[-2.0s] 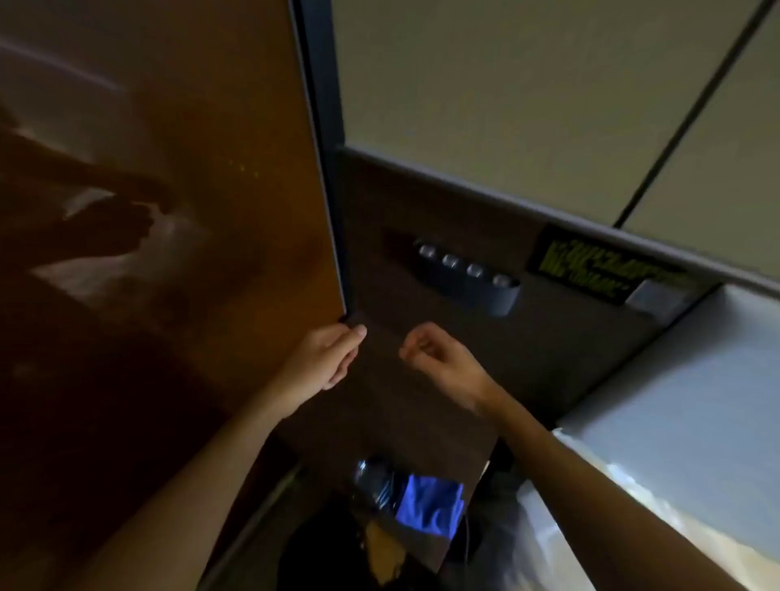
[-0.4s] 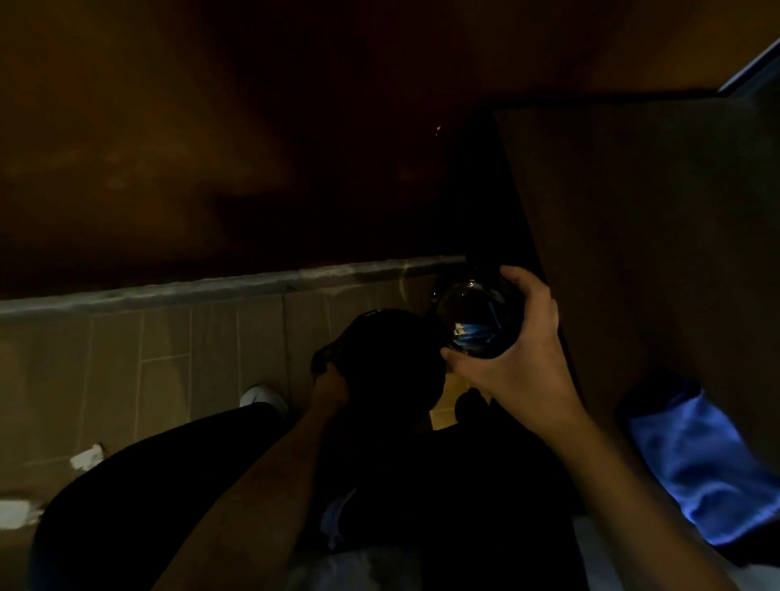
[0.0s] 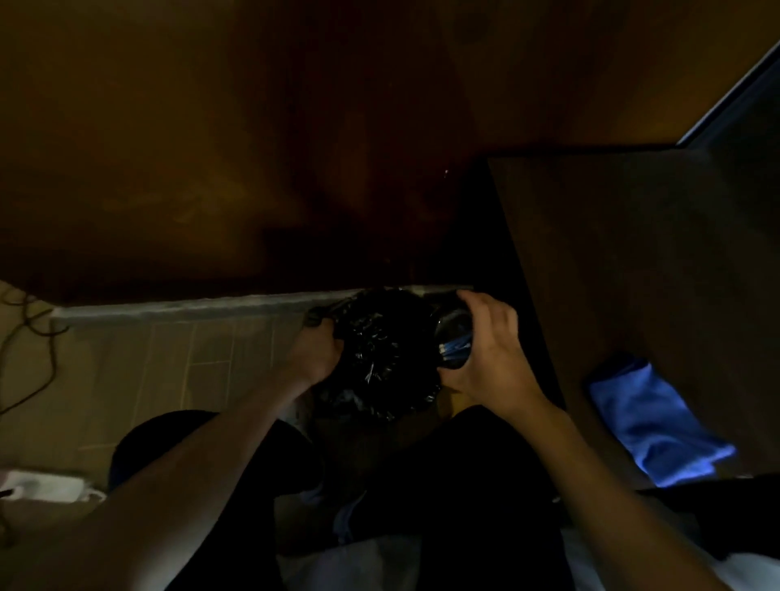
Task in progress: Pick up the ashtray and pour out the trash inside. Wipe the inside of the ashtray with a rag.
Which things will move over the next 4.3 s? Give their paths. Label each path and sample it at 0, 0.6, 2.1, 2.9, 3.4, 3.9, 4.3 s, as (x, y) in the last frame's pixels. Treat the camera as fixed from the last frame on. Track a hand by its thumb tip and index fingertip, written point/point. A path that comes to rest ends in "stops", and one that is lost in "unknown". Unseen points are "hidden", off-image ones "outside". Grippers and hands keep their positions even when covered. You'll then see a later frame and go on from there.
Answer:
glass ashtray: (448, 330) (393, 371) (406, 305) (468, 416) (481, 450) (454, 458) (386, 372)
blue rag: (656, 424) (656, 424) (656, 424) (656, 424) (656, 424) (657, 403) (535, 341)
trash bin with black liner: (383, 353) (353, 366) (375, 377) (382, 379) stops
left hand: (337, 337)/(332, 338) (307, 342)/(305, 349) (360, 371)/(353, 387) (395, 302)/(445, 325) (421, 333)/(448, 335) (400, 341)/(429, 342) (363, 288)/(390, 288)
right hand: (430, 376)/(460, 296) (418, 390)/(389, 301) (392, 350)/(439, 289) (405, 411)/(478, 311) (699, 430)/(732, 438) (714, 395)/(710, 393) (610, 242)/(597, 242)

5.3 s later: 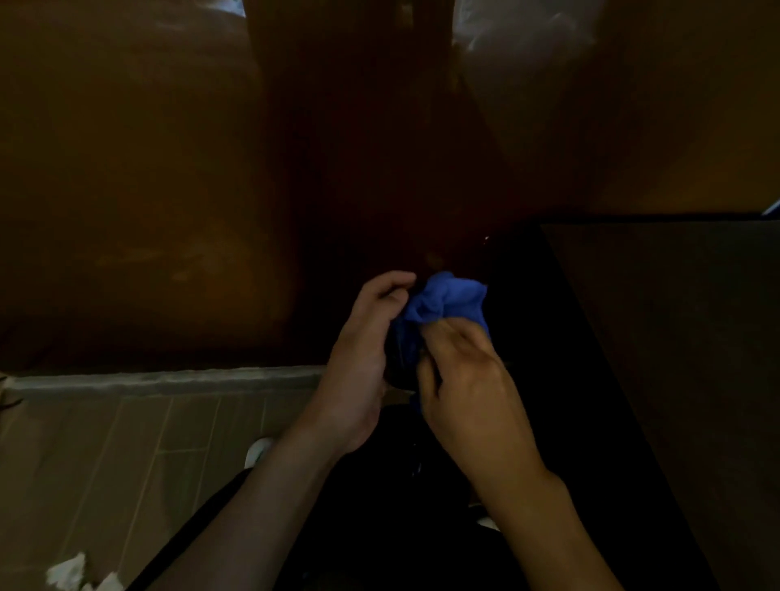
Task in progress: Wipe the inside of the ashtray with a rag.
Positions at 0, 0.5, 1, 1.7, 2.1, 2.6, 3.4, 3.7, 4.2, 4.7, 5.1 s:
glass ashtray: (403, 345) (395, 329) (441, 352) (407, 338) (396, 389) (389, 366) (413, 344) (414, 348) (421, 365) (418, 354) (399, 336)
blue rag: (444, 307) (409, 420) (475, 402) (420, 382) (409, 347) (418, 374) (457, 385) (450, 387) (460, 396) (446, 400) (413, 415)
left hand: (395, 295)/(416, 280) (384, 302)/(411, 287) (451, 357)/(446, 303) (389, 312)/(416, 300) (395, 316)/(424, 341) (380, 306)/(402, 313) (425, 354)/(414, 295) (429, 363)/(419, 297) (444, 387)/(435, 314) (437, 360)/(433, 305) (377, 308)/(397, 288)
right hand: (430, 362)/(416, 334) (418, 400)/(385, 368) (481, 351)/(451, 345) (439, 399)/(403, 380) (416, 369)/(402, 348) (433, 367)/(399, 357) (466, 360)/(442, 353) (468, 338)/(436, 322) (467, 350)/(441, 352) (469, 343)/(437, 340) (425, 373)/(395, 371)

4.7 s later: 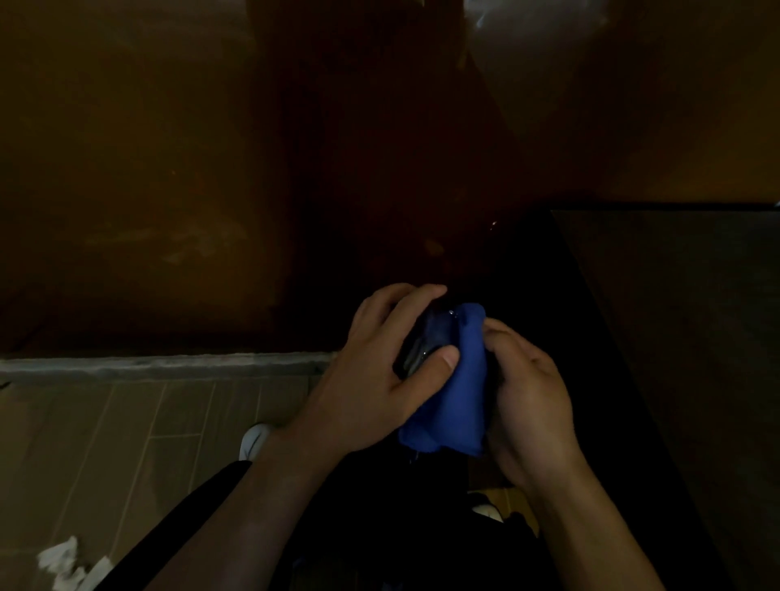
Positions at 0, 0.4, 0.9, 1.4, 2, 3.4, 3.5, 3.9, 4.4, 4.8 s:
glass ashtray: (427, 341) (406, 323) (401, 326) (392, 336) (367, 338) (364, 329) (372, 330) (390, 330) (393, 319) (395, 327)
blue rag: (453, 390) (419, 405) (422, 395) (429, 374) (394, 382) (454, 360) (464, 349) (447, 384) (438, 378) (434, 387)
left hand: (446, 348)/(443, 291) (384, 292)/(405, 272) (380, 287)/(397, 271) (373, 277)/(393, 268) (363, 281)/(391, 313) (336, 282)/(381, 304) (344, 280)/(390, 301) (364, 277)/(394, 284) (363, 277)/(398, 271) (370, 283)/(401, 270)
right hand: (479, 331)/(446, 327) (433, 361)/(402, 359) (431, 357)/(427, 391) (452, 346)/(420, 348) (384, 390)/(378, 364) (477, 330)/(453, 316) (489, 322)/(465, 306) (460, 340)/(436, 343) (448, 343)/(425, 351) (440, 352)/(427, 371)

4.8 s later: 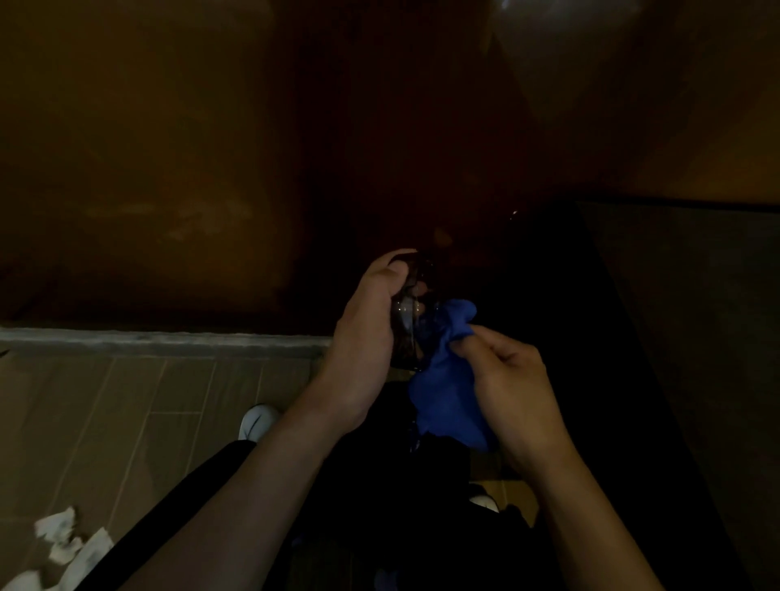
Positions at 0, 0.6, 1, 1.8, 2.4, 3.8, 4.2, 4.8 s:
glass ashtray: (416, 312) (409, 307) (429, 329) (431, 333) (417, 331) (426, 326) (413, 398) (414, 406)
blue rag: (450, 377) (452, 361) (461, 281) (493, 293) (459, 317) (451, 339) (436, 368) (432, 390)
left hand: (394, 265)/(424, 254) (381, 256)/(420, 251) (414, 268)/(434, 258) (413, 267)/(443, 278) (414, 259)/(440, 284) (411, 290)/(421, 304) (424, 338)/(427, 340) (394, 381)/(393, 376)
right hand: (457, 341)/(443, 360) (468, 325)/(442, 325) (455, 315)/(455, 270) (530, 292)/(504, 267) (478, 316)/(460, 282) (453, 315)/(453, 305) (431, 349)/(421, 339) (426, 351)/(412, 372)

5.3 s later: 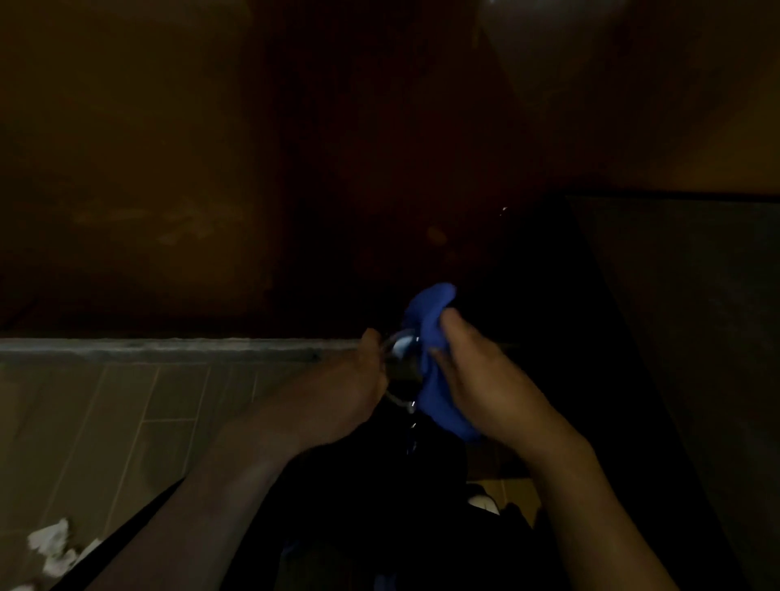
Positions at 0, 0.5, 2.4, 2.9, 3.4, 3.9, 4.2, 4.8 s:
glass ashtray: (406, 370) (400, 344) (399, 350) (400, 350) (386, 400) (388, 425) (388, 351) (412, 339)
blue rag: (434, 362) (432, 348) (429, 352) (434, 344) (400, 374) (409, 405) (432, 335) (458, 362)
left hand: (383, 362)/(373, 355) (382, 357)/(374, 352) (370, 391)/(372, 386) (371, 344)/(365, 339) (369, 368)/(364, 360) (371, 382)/(363, 391) (362, 333)/(369, 303) (373, 329)/(369, 279)
right hand: (429, 329)/(415, 343) (430, 322)/(424, 311) (427, 328)/(417, 301) (429, 323)/(420, 297) (403, 371)/(382, 350) (402, 394)/(384, 382) (444, 299)/(422, 291) (455, 303)/(418, 304)

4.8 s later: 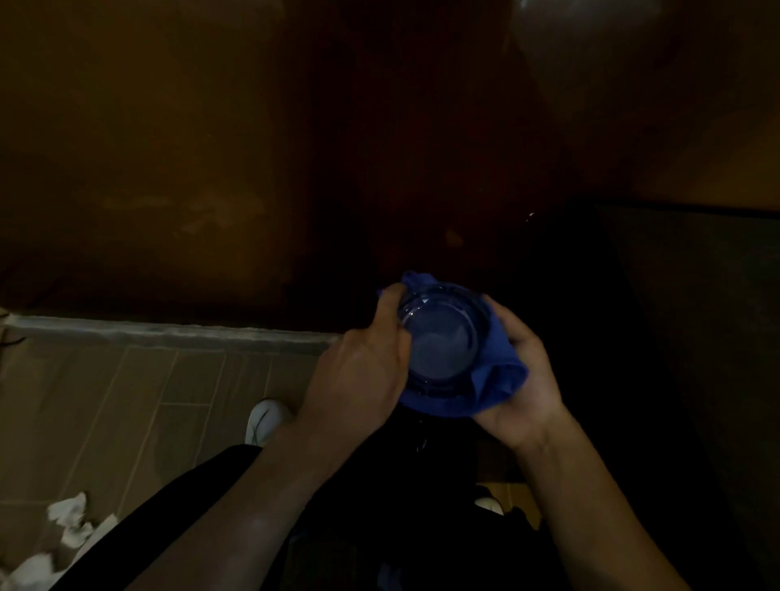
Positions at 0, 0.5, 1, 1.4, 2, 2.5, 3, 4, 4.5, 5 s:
glass ashtray: (440, 338) (411, 314) (416, 315) (421, 366) (411, 401) (412, 394) (421, 373) (437, 351) (428, 368) (426, 391)
blue rag: (485, 362) (502, 308) (457, 318) (434, 331) (429, 374) (432, 371) (446, 354) (468, 341) (455, 344) (431, 347)
left hand: (403, 325)/(400, 276) (372, 302)/(379, 294) (393, 295)/(394, 265) (415, 343)/(417, 309) (394, 372)/(403, 347) (389, 369)/(395, 340) (391, 366)/(390, 351) (421, 365)/(408, 352) (409, 347)/(402, 325) (407, 358)/(405, 351)
right hand: (484, 304)/(448, 304) (545, 285)/(507, 270) (446, 312)/(443, 273) (434, 343)/(418, 317) (420, 371)/(403, 348) (425, 368)/(407, 342) (438, 348)/(424, 322) (461, 321)/(452, 295) (445, 332)/(433, 313) (419, 356)/(417, 333)

